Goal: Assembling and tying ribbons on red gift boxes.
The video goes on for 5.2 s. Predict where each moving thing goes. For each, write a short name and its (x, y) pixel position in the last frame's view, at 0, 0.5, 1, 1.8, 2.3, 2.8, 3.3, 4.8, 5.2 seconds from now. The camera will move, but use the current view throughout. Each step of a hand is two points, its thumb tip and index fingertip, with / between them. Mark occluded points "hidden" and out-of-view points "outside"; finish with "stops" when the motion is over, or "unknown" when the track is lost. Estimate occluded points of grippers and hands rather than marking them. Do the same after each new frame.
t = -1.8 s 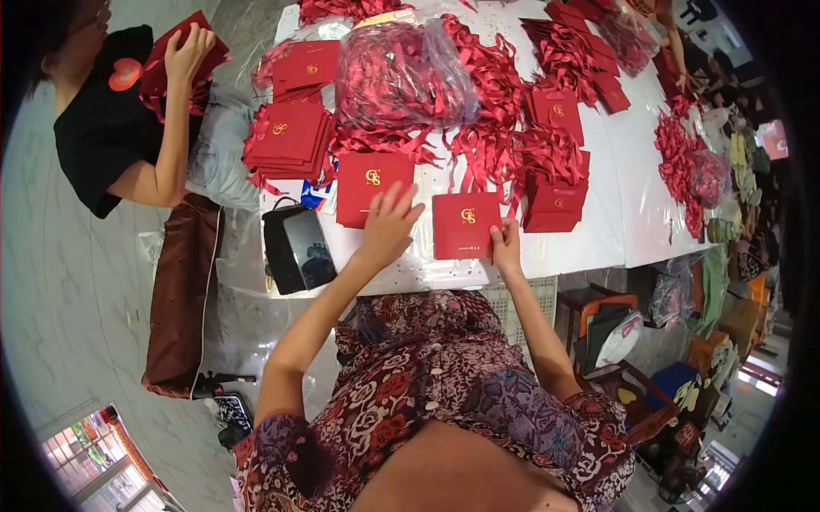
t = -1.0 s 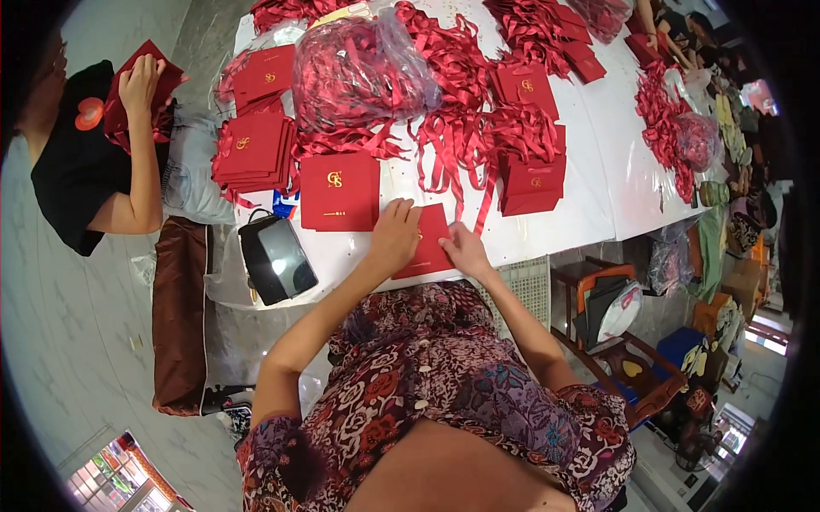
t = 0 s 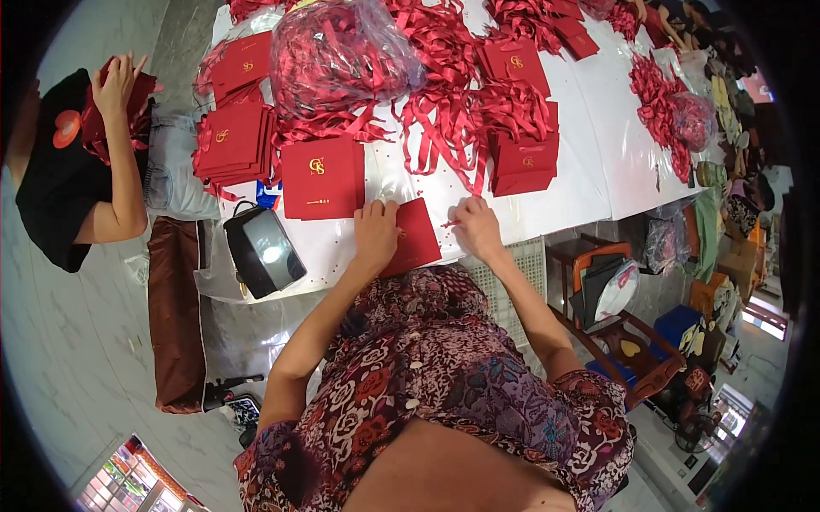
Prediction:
red satin ribbon: (456, 220) (431, 199) (436, 195) (431, 192) (421, 208) (417, 218) (433, 213) (444, 207) (449, 207)
left hand: (398, 228)/(396, 209) (400, 216)/(402, 206) (404, 219)/(409, 207) (403, 216)/(401, 207) (410, 208)/(403, 203) (409, 220)/(412, 218) (413, 215)/(405, 211) (402, 225)/(393, 202) (400, 221)/(396, 207)
right hand: (455, 225)/(455, 215) (425, 215)/(430, 210) (420, 220)/(427, 218) (409, 220)/(415, 213) (420, 197)/(420, 198) (410, 204)/(407, 204) (434, 161)/(433, 158) (413, 217)/(416, 213) (410, 218)/(415, 214)

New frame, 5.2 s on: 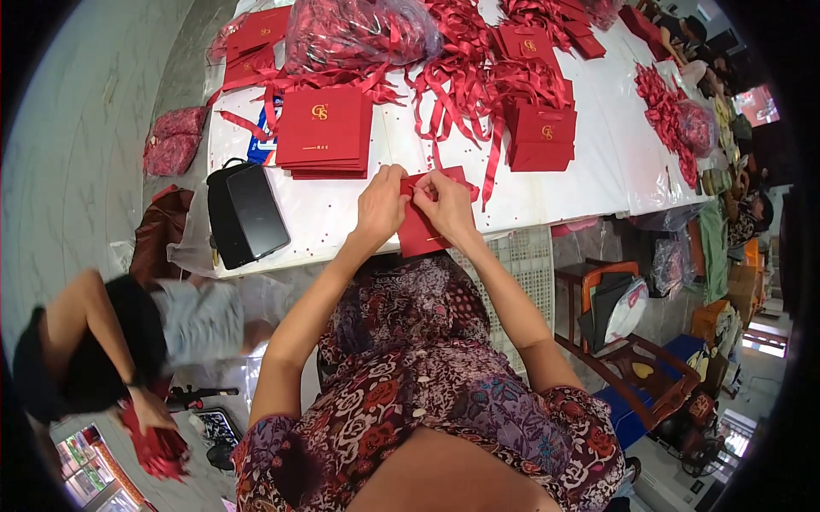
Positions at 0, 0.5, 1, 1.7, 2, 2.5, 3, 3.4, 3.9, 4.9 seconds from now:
red paper gift bag with gold logo: (427, 215) (435, 221) (435, 223) (424, 231) (422, 223) (412, 228) (416, 224) (425, 219) (420, 188) (416, 204)
red satin ribbon: (461, 186) (469, 197) (419, 191) (430, 215) (423, 205) (412, 201) (413, 199) (429, 203) (453, 181) (424, 143)
left hand: (406, 196)/(402, 177) (405, 195)/(407, 182) (414, 193)/(408, 182) (408, 198)/(405, 189) (400, 188)/(398, 180) (399, 158)/(395, 156) (408, 156)/(405, 153) (423, 159)/(421, 152) (395, 201)/(380, 175) (410, 229)/(425, 198)
right hand: (417, 191)/(423, 189) (415, 191)/(424, 189) (425, 173)/(429, 174) (417, 152)/(422, 159) (435, 145)/(443, 148) (419, 152)/(424, 152) (409, 146)/(408, 149) (430, 145)/(428, 147) (479, 125)/(472, 129) (485, 205)/(485, 196)

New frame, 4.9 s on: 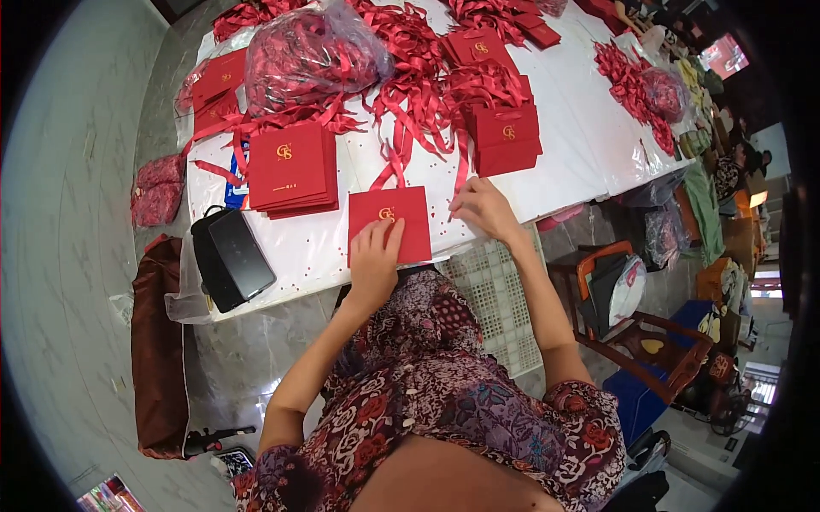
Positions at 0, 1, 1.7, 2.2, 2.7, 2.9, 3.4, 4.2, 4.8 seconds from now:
red paper gift bag with gold logo: (391, 225) (398, 237) (388, 244) (386, 234) (394, 220) (394, 212) (392, 222) (389, 227) (412, 226)
red satin ribbon: (461, 173) (416, 195) (456, 206) (423, 208) (414, 196) (439, 214) (398, 183) (424, 191) (442, 190)
left hand: (389, 251)/(398, 218) (395, 203)/(396, 193) (382, 209)/(386, 201) (393, 202)/(388, 192) (391, 182)/(380, 177) (393, 174)/(384, 167) (409, 195)/(405, 188) (378, 213)/(370, 210) (391, 219)/(371, 187)
right hand: (460, 215)/(458, 206) (411, 199)/(417, 199) (392, 200)/(401, 196) (383, 186)/(394, 191) (421, 205)/(425, 212) (445, 215)/(448, 222) (403, 162)/(400, 172) (384, 220)/(385, 211) (396, 202)/(401, 198)

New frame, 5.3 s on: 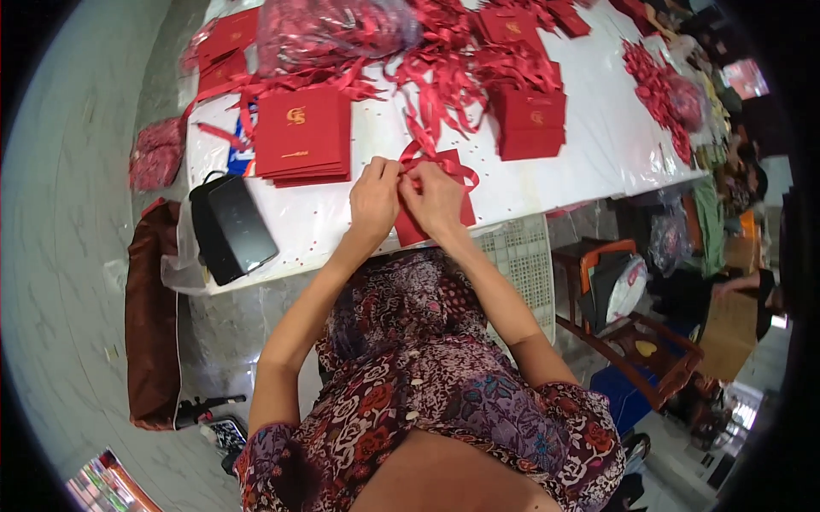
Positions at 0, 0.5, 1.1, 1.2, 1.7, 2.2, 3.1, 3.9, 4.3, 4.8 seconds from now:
red paper gift bag with gold logo: (429, 202) (415, 201) (417, 211) (421, 209) (404, 208) (401, 225) (406, 233) (402, 212) (405, 207) (391, 155)
red satin ribbon: (461, 172) (432, 161) (424, 205) (428, 208) (433, 207) (405, 203) (411, 224) (407, 205) (411, 194) (384, 97)
left hand: (392, 179)/(394, 168) (386, 161)/(379, 154) (397, 169)/(404, 163) (398, 172)/(406, 165) (391, 177)/(394, 170) (377, 184)/(370, 180) (378, 174)/(375, 166) (385, 172)/(375, 156) (394, 204)/(377, 176) (377, 158)/(352, 137)
right hand: (402, 179)/(409, 178) (397, 165)/(394, 155) (396, 167)/(392, 163) (395, 168)/(394, 167) (391, 172)/(390, 174) (401, 138)/(401, 140) (391, 176)/(403, 172) (407, 149)/(406, 148) (426, 122)/(425, 123) (447, 132)/(453, 115)

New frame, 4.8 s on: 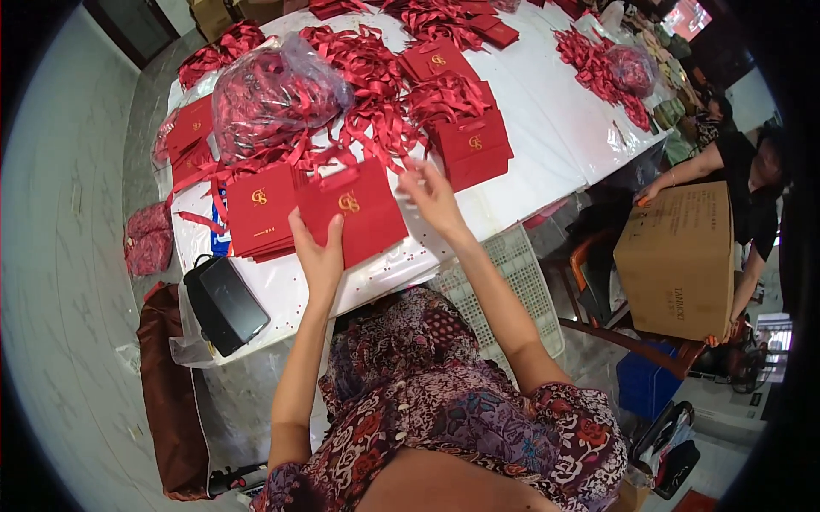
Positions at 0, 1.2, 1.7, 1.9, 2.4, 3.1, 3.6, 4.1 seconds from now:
red paper gift bag with gold logo: (351, 212) (471, 127) (471, 123) (471, 138) stops
red paper gift bag with gold logo: (261, 207) (261, 207) (261, 207) (261, 207) (262, 208) (309, 233) (338, 261) (339, 272)
red satin ribbon: (343, 156) (462, 103) hidden hidden hidden hidden hidden hidden
red satin ribbon: hidden hidden hidden hidden (350, 171) (365, 198) (350, 191) (354, 198)
left hand: (341, 217)/(317, 202) (378, 259)/(377, 244) (382, 261)/(384, 245) (360, 262)/(359, 246) (269, 201)/(250, 177) (308, 215)/(294, 207) (330, 234)/(322, 227) (332, 251)/(331, 235)
right hand: (401, 178)/(405, 160) (469, 138)/(488, 116) (476, 133)/(491, 120) (436, 157)/(439, 143) (369, 200)/(362, 192) (372, 186)/(377, 183) (353, 233)/(352, 226) (345, 242)/(349, 237)

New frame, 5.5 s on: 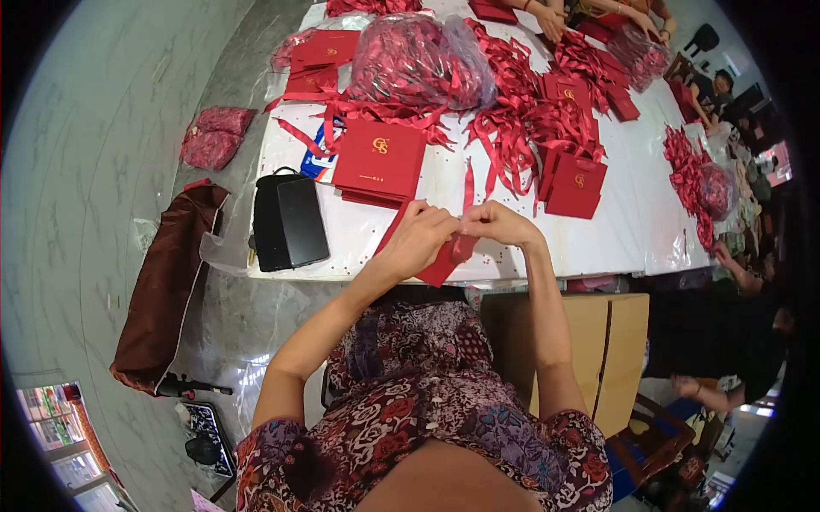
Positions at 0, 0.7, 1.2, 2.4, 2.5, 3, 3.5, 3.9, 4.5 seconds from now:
red paper gift bag with gold logo: (429, 250) (422, 266) (442, 260) (444, 265) (450, 261) (439, 266) stops
red satin ribbon: (468, 211) (466, 222) (468, 229) (460, 229) (459, 222) (459, 212) (448, 245) (447, 233) (453, 213)
left hand: (446, 239)/(459, 231) (438, 236)/(429, 229) (447, 238)/(443, 217) (416, 235)/(417, 230) (415, 234)/(416, 229) (427, 236)/(420, 226) (438, 240)/(438, 234) (428, 234)/(425, 231) (449, 213)/(444, 210)
right hand: (460, 227)/(458, 233) (483, 186)/(487, 189) (478, 170)/(483, 170) (428, 244)/(435, 243) (427, 241)/(433, 241) (438, 233)/(442, 223) (436, 228)/(437, 234) (452, 197)/(459, 203) (453, 214)/(456, 211)

